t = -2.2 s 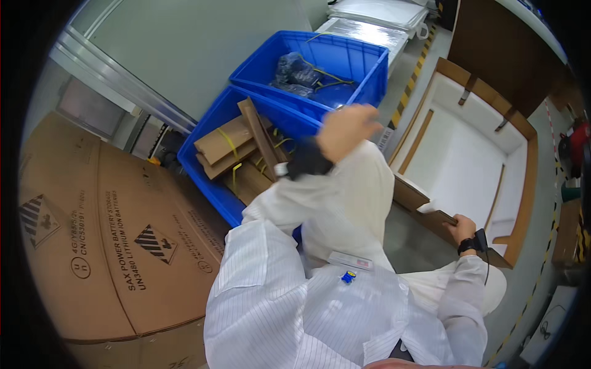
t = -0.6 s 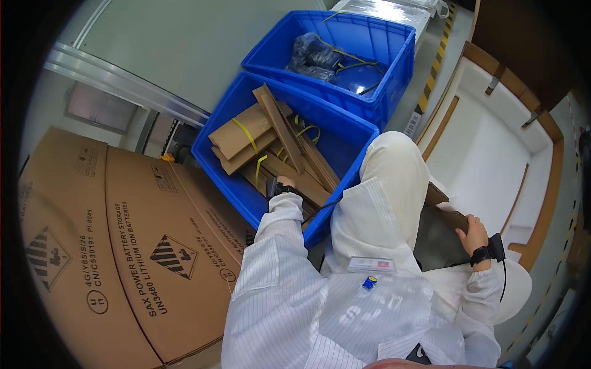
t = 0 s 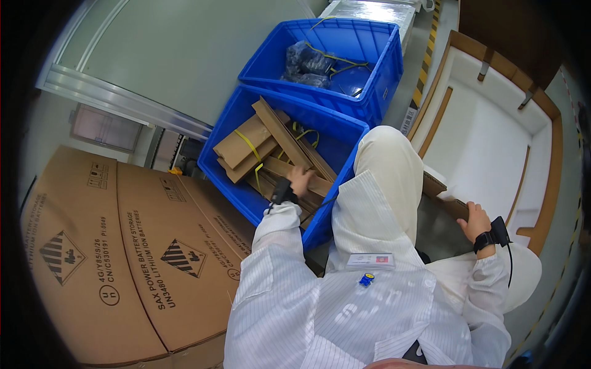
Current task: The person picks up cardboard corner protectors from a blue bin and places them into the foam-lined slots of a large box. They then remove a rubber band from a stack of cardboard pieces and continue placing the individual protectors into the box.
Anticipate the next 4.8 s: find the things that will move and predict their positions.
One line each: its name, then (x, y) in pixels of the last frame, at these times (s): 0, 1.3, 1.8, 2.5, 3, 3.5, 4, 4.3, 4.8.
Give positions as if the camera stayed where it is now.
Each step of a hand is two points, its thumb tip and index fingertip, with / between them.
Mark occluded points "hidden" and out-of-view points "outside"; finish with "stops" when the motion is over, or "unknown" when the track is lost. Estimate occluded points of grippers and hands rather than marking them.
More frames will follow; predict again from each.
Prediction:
long cardboard corner protector: (297, 177) (288, 169) (357, 164) (503, 149) (479, 139) (422, 28) (444, 120) (425, 124) (421, 128)
long cardboard corner protector: (297, 177) (288, 171) (358, 164) (504, 153) (481, 143) (576, 161) (529, 167) (517, 182) (516, 179)
left hand: (304, 185)/(308, 171) (303, 183)/(306, 163) (400, 212)/(419, 193) (510, 132)/(513, 136) (493, 142)/(491, 142) outside/(455, 10) (451, 121)/(443, 111) (432, 130)/(424, 117) (428, 134)/(421, 121)

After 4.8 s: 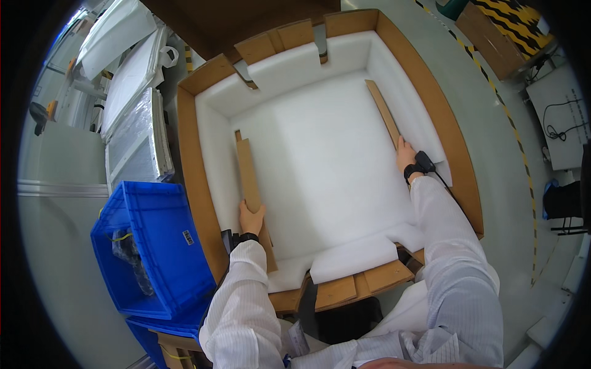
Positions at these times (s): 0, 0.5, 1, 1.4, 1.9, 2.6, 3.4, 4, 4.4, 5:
long cardboard corner protector: (253, 205) (258, 193) (253, 186) (253, 180) (249, 180) (251, 183) (254, 181) (249, 186) stops
left hand: (263, 205)/(246, 197) (272, 225)/(250, 210) (264, 221)/(253, 205) (267, 224)/(260, 218) (262, 225)/(252, 210) (262, 224)/(255, 215) (268, 230)/(262, 213) (272, 214)/(262, 204) (230, 225)/(212, 187) (181, 345)/(177, 346)
right hand: (402, 154)/(402, 136) (401, 153)/(402, 146) (401, 161)/(406, 143) (401, 162)/(406, 144) (401, 162)/(406, 143) (402, 163)/(407, 144) (402, 160)/(407, 142) (398, 164)/(398, 157) (359, 169)/(353, 153) (448, 253)/(438, 237)

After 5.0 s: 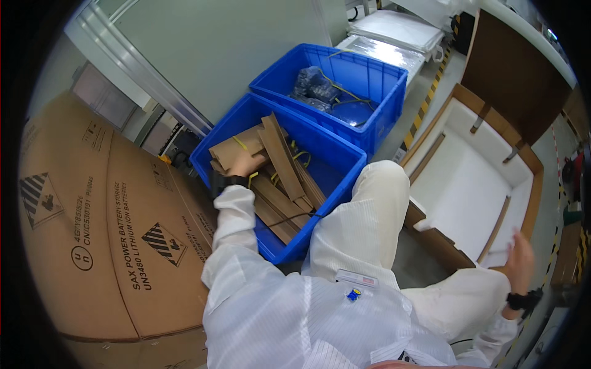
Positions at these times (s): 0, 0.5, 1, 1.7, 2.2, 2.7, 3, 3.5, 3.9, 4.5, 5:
pair of cardboard corner protectors: (282, 159) (283, 148) (446, 174) (456, 219) (452, 222) (446, 217) (445, 215) (443, 222) (440, 217) (444, 224) (446, 223)
stack of short cardboard corner protectors: (239, 149) (239, 149) (239, 149) (239, 149) (250, 152) (255, 156) (262, 164) (272, 168) (279, 182) (285, 187) (302, 186)
yellow band: (240, 143) (240, 143) (240, 143) (240, 143) (247, 150) (252, 151) (264, 158) (266, 171) (277, 181) (285, 185) (302, 184)
left hand: (263, 155)/(252, 153) (289, 151)/(290, 150) (417, 205)/(419, 178) (308, 172)/(298, 173) (262, 162)/(254, 162) (262, 159)/(261, 166) (296, 180)/(284, 182) (249, 152)/(237, 157) (327, 193)/(318, 193) (260, 177)/(254, 188) (267, 186)/(269, 191)
right hand: (514, 246)/(519, 230) (460, 257)/(460, 247) (412, 240)/(428, 205) (449, 246)/(454, 229) (447, 242)/(453, 227) (440, 238)/(446, 222) (441, 235)/(445, 222) (440, 241)/(445, 226) (438, 235)/(439, 225) (440, 242)/(444, 227) (441, 239)/(444, 225)

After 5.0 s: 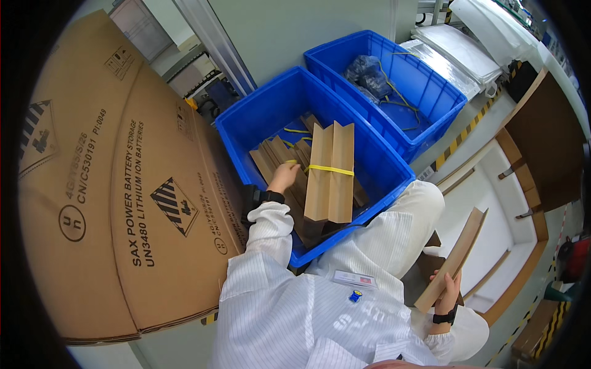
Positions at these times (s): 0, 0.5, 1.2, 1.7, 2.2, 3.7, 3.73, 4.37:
pair of cardboard corner protectors: (456, 258) (454, 259) (447, 260) (445, 260) (446, 264) (373, 153) stops
left hand: (293, 161)/(294, 167) (308, 161)/(310, 170) (308, 154)/(306, 166) (322, 155)/(321, 168) (314, 179)/(314, 173) (319, 177)/(319, 176) (320, 177)/(320, 176) (326, 179)/(326, 177)
right hand: (448, 273)/(453, 260) (447, 275)/(451, 262) (443, 281)/(452, 264) (444, 279)/(452, 263) (443, 279)/(448, 265) (323, 181)/(328, 175) (323, 181)/(329, 174) (330, 177)/(334, 176)

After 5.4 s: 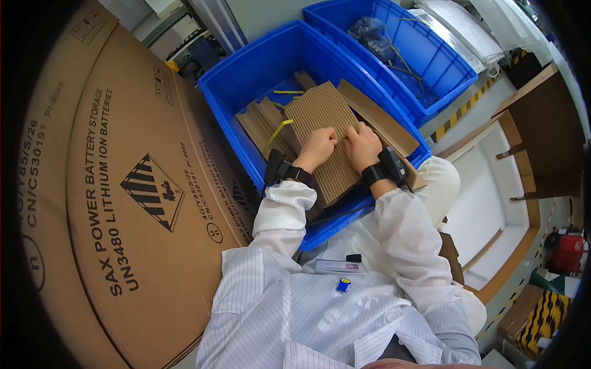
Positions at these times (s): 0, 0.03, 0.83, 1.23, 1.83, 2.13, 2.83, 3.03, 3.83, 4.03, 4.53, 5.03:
yellow band: (340, 139) (340, 140) (329, 146) (337, 143) (342, 138) (341, 140) (344, 139) (341, 139) (331, 147) (331, 147) (344, 138) (344, 138)
left hand: (335, 140)/(334, 139) (335, 141)/(333, 140) (334, 142)/(333, 143) (337, 142)/(336, 146) (341, 144)/(337, 142) (340, 146)/(337, 141) (343, 145)/(351, 136) (344, 145)/(350, 135) (348, 145)/(353, 136) (350, 142)/(354, 137) (344, 141)/(339, 136) (347, 139)/(342, 136)

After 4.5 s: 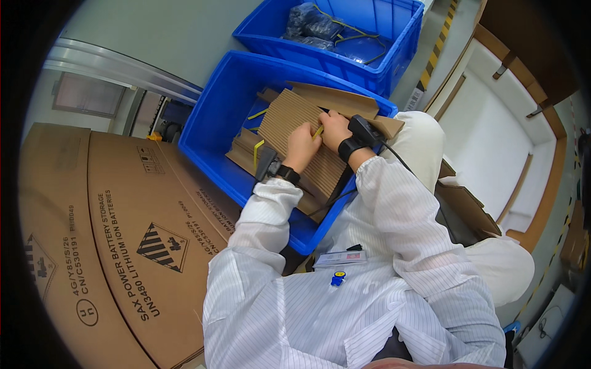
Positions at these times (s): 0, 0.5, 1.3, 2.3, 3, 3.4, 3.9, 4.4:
right hand: (322, 131)/(321, 122) (321, 132)/(321, 123) (320, 128)/(321, 126) (322, 130)/(321, 127) (321, 126)/(322, 124) (323, 132)/(322, 131) (328, 132)/(330, 130) (327, 132)/(329, 128)

